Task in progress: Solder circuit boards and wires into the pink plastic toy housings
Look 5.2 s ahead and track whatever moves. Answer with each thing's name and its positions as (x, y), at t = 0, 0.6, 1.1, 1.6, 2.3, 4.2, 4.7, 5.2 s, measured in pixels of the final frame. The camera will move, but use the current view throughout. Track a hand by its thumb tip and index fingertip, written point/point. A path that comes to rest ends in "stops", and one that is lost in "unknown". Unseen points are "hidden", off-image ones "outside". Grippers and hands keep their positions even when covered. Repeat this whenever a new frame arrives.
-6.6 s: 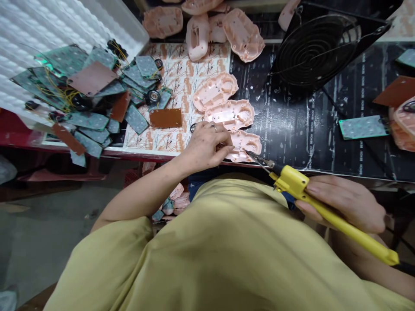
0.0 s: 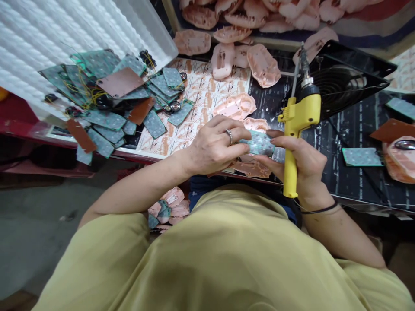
yellow soldering gun: (296, 130) (299, 120) (274, 111) (384, 144) (322, 163) (328, 155) (322, 162) (318, 162)
green circuit board with wires: (258, 143) (209, 143) (210, 129) (211, 128) (220, 157) stops
pink plastic toy housing: (254, 128) (254, 128) (249, 133) (258, 138) stops
left hand: (246, 151)/(244, 153) (241, 121)/(235, 121) (227, 106)/(229, 105) (247, 112)/(244, 112) (252, 135)/(251, 138) (252, 134)/(248, 137) (253, 136)/(248, 139) (254, 137)/(249, 138)
right hand: (258, 157)/(270, 141) (274, 145)/(275, 133) (258, 133)/(259, 125) (384, 157)/(410, 121) (314, 171)/(332, 149) (314, 166)/(349, 137) (317, 175)/(322, 161) (319, 169)/(323, 167)

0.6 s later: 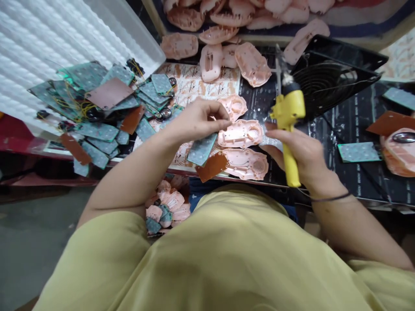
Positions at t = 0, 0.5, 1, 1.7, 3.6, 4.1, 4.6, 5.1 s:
yellow soldering gun: (288, 121) (265, 112) (374, 144) (316, 163) (320, 155) (314, 162) (311, 163) (321, 144)
green circuit board with wires: (202, 149) (204, 132) (205, 132) (218, 160) stops
pink plastic toy housing: (241, 134) (242, 135) (252, 139) stops
left hand: (231, 125)/(225, 125) (218, 109)/(220, 108) (237, 115)/(234, 115) (245, 137)/(244, 140) (244, 136)/(241, 139) (246, 138)/(241, 141) stops
right hand: (266, 148)/(264, 136) (251, 135)/(251, 126) (373, 158)/(401, 118) (309, 171)/(324, 148) (308, 166)/(339, 137) (311, 176)/(315, 161) (312, 170)/(317, 167) (296, 168)/(309, 143)

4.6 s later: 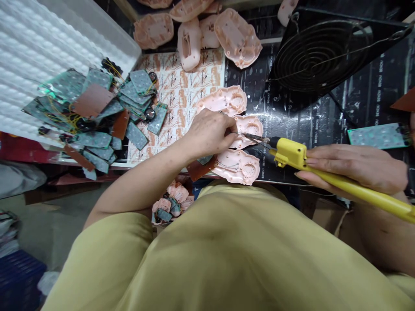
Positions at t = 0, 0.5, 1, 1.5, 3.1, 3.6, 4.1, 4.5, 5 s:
yellow soldering gun: (302, 161) (311, 141) (270, 128) (324, 160) hidden hidden (246, 79) (248, 94) (303, 136)
green circuit board with wires: (205, 159) (205, 160) (206, 160) hidden (208, 151) stops
green circuit board with wires: (158, 118) (158, 118) (158, 118) (158, 118) (158, 118) (161, 121) (154, 126) (186, 126) hidden
pink plastic toy housing: (245, 131) (245, 131) (243, 134) (246, 137) (240, 141) stops
pink plastic toy housing: (223, 101) (223, 101) (223, 101) (223, 101) (237, 103) (235, 104) (232, 105) stops
left hand: (234, 135)/(231, 135) (235, 134)/(231, 136) (230, 130)/(231, 125) (232, 132)/(232, 134) (235, 109)/(236, 108) (162, 92)/(158, 98) (169, 102)/(172, 106) (207, 105)/(211, 105) (228, 106)/(231, 106)
right hand: (302, 170)/(309, 165) (284, 167)/(294, 141) (260, 149)/(248, 144) (307, 178)/(344, 142) unknown

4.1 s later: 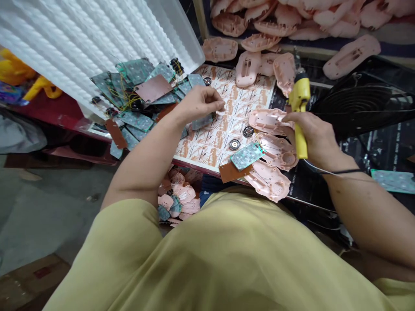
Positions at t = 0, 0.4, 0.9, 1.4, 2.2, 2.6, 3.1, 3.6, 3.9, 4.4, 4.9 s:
yellow soldering gun: (300, 105) (297, 117) (356, 162) (320, 165) (337, 163) (336, 160) (333, 160) (332, 161) (333, 161) stops
green circuit board with wires: (202, 122) (231, 129) hidden hidden hidden hidden (244, 125) (244, 125) (240, 126) (249, 131) hidden
pink plastic toy housing: (271, 123) (272, 124) (293, 125) stops
left hand: (222, 105)/(221, 109) (258, 117)/(258, 118) (271, 122)/(272, 123) (270, 122)/(272, 123) (272, 122)/(273, 124) (272, 123)/(273, 124) (242, 112)/(242, 115) (240, 117)/(240, 118) (243, 115)/(237, 114) (275, 108)/(273, 111) (276, 119)/(278, 120)
right hand: (282, 130)/(280, 123) (283, 138)/(281, 132) (339, 172)/(384, 147) (307, 171)/(320, 169) (322, 173)/(339, 168) (320, 167)/(355, 148) (319, 166)/(347, 152) (319, 168)/(347, 155) (322, 167)/(345, 155) (321, 167)/(347, 153) (318, 167)/(356, 144)

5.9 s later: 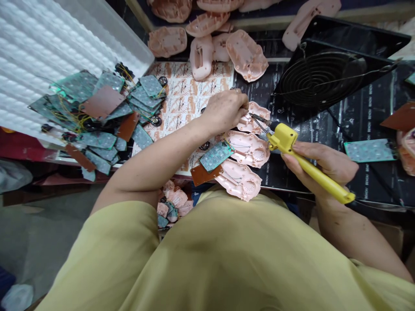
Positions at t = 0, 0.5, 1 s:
yellow soldering gun: (290, 146) (293, 147) (303, 145)
right hand: (282, 157)/(292, 153) (285, 158)/(294, 154) (292, 157)/(323, 136)

